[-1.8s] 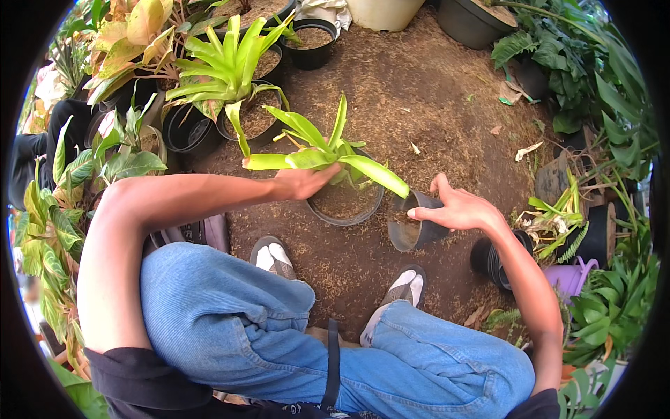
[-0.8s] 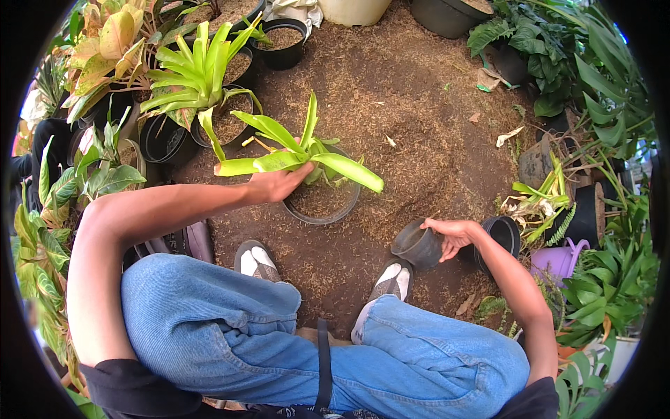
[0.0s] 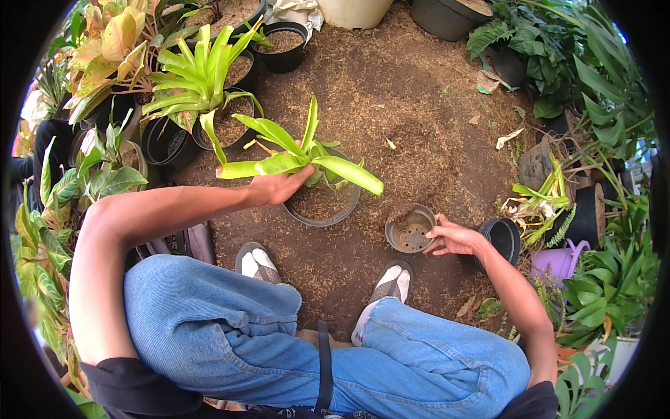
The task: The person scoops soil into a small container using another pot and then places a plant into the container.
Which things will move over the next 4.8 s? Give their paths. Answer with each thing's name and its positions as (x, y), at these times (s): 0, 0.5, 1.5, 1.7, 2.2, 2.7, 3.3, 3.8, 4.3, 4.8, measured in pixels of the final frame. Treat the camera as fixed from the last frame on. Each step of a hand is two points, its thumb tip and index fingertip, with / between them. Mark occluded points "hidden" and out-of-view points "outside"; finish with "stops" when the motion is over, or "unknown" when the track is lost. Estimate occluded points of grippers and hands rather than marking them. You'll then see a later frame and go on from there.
small dark plastic scoop pot: (411, 228) (408, 216) (418, 208) (391, 200) (439, 250) (429, 231) (433, 233) (400, 219) (409, 225) (419, 225)
right hand: (427, 236)/(428, 223) (412, 211)/(426, 188) (407, 202)/(435, 174) (392, 190)/(417, 173) (431, 241)/(449, 217) (438, 206)/(446, 217) (443, 230)/(448, 217) (401, 212)/(420, 192) (397, 221)/(424, 188) (413, 219)/(436, 193)

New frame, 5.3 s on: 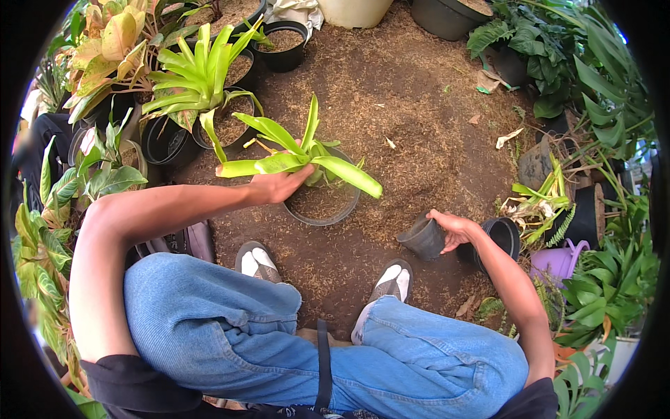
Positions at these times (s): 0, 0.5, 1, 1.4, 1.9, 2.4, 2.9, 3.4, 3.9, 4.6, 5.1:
small dark plastic scoop pot: (422, 238) (434, 229) (437, 228) (427, 225) (413, 222) (380, 217) (382, 211) (422, 225) (420, 231) (421, 221) (426, 226)
light green long-leaved bromeliad plant: (303, 159) (302, 159) (302, 159) (304, 159) (303, 158) (301, 159) (299, 160) (297, 161) (282, 164) (266, 164) (281, 165)
round gray planting container: (321, 191) (321, 191) (321, 191) (321, 191) (321, 191) (321, 191) (321, 191) (321, 191) (321, 191) (307, 187) (319, 183)
right hand: (428, 216)/(435, 220) (433, 223)/(453, 205) (427, 225)/(451, 192) (434, 217)/(445, 214) (427, 216)/(431, 205) (380, 203)/(403, 191) (384, 201)/(407, 191) (416, 220)/(438, 199) (413, 225)/(436, 200) (416, 218)/(440, 195) (421, 223)/(442, 198)

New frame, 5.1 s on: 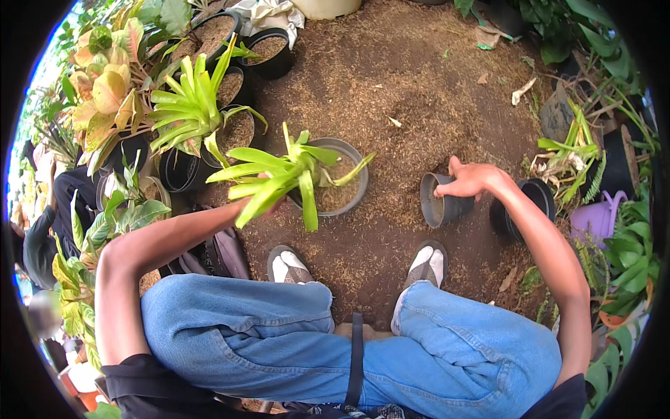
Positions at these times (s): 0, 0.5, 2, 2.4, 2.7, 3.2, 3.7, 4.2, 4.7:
small dark plastic scoop pot: (445, 199) (466, 186) (422, 165) (392, 168) (395, 176) (448, 198) (440, 211) (436, 188) (395, 174)
round gray planting container: (329, 178) (317, 186) (323, 195) stops
left hand: (276, 183)/(282, 186) (276, 195)/(276, 190) (299, 181)/(307, 168) stops
right hand: (438, 197)/(457, 166) (459, 181)/(476, 152) (433, 162)/(443, 141) (388, 170)/(418, 134) (394, 177)/(420, 132) (435, 188)/(455, 164) (441, 188)/(448, 195) (442, 179)/(448, 166) (382, 170)/(407, 131)

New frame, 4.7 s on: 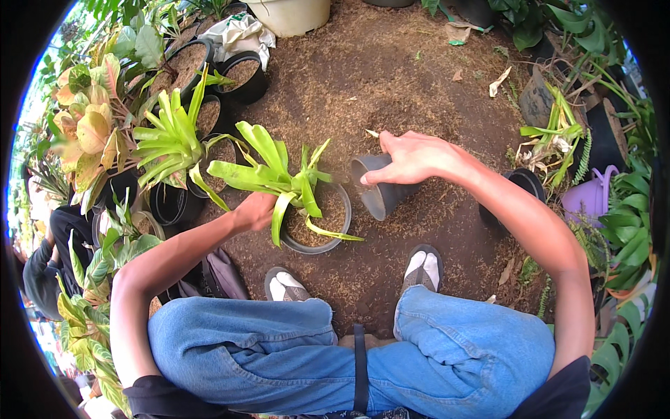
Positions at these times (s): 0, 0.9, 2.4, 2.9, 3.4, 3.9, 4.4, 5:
small dark plastic scoop pot: (383, 185) (395, 179) (444, 208) (455, 205) (444, 202) stops
light green long-leaved bromeliad plant: (288, 186) (280, 190) (281, 185) (282, 188) (292, 189) (293, 190) (293, 190) (295, 210)
left hand: (290, 202)/(297, 188) (274, 205)/(284, 191) (283, 198)/(282, 187) (284, 198)/(282, 190) (281, 207)/(292, 190) (301, 215)/(299, 187) (311, 203)/(300, 193) (306, 215)/(298, 205)
right hand: (370, 184)/(392, 141) (384, 176)/(407, 144) (434, 192)/(453, 186) (440, 189)/(458, 186) (437, 185)/(454, 184) (436, 186)/(453, 181) (438, 186)/(454, 180) (438, 186)/(450, 186)

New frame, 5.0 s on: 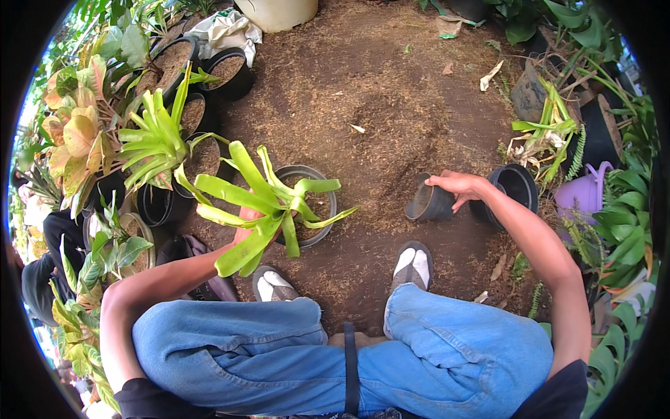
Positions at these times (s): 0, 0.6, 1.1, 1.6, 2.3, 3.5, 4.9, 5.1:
small dark plastic scoop pot: (430, 199) (418, 183) (324, 141) (301, 145) (353, 144) (446, 171) (298, 150) (306, 136)
light green long-leaved bromeliad plant: (281, 207) (279, 216) (282, 225) (285, 222) (280, 217) stops
left hand: (292, 213)/(284, 203) (284, 221)/(276, 210) (286, 227)/(280, 212) (288, 224)/(281, 209) (281, 215)/(278, 207) (286, 223)/(277, 209) stops
right hand: (428, 182)/(440, 182) (435, 171)/(429, 168) (334, 150)/(331, 111) (320, 172)/(302, 123) (363, 154)/(369, 114) (456, 158)/(453, 155) (315, 177)/(301, 127) (320, 161)/(314, 110)

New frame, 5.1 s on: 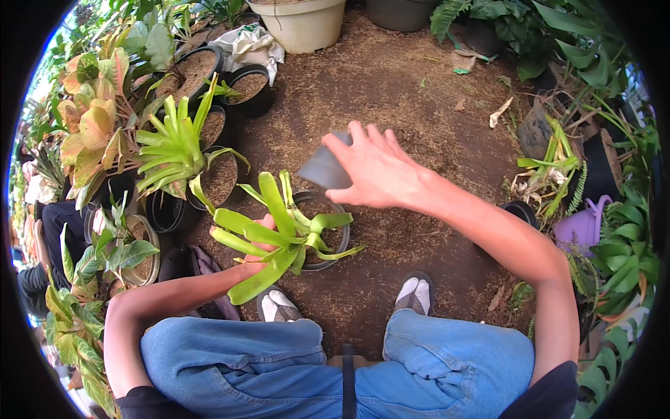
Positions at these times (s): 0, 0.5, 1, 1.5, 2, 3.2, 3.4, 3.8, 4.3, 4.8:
small dark plastic scoop pot: (327, 166) (448, 239) (450, 225) (447, 215) (397, 185) (378, 184) (427, 234) (455, 221) (444, 222) (435, 202)
left hand: (300, 247)/(288, 223) (289, 236)/(287, 227) (294, 237)/(292, 230) (297, 236)/(293, 228) (301, 242)/(293, 226) (287, 229)/(289, 225) (295, 230)/(292, 228) (298, 239)/(292, 225) (294, 246)/(291, 233) (294, 248)/(290, 230)
right hand: (339, 191)/(336, 141) (434, 233)/(446, 221) (432, 209)/(454, 202) (453, 197)/(455, 202) (412, 174)/(409, 162) (386, 192)/(389, 154) (424, 230)/(424, 210) (438, 210)/(456, 206) (446, 206)/(453, 205) (452, 188)/(446, 187)

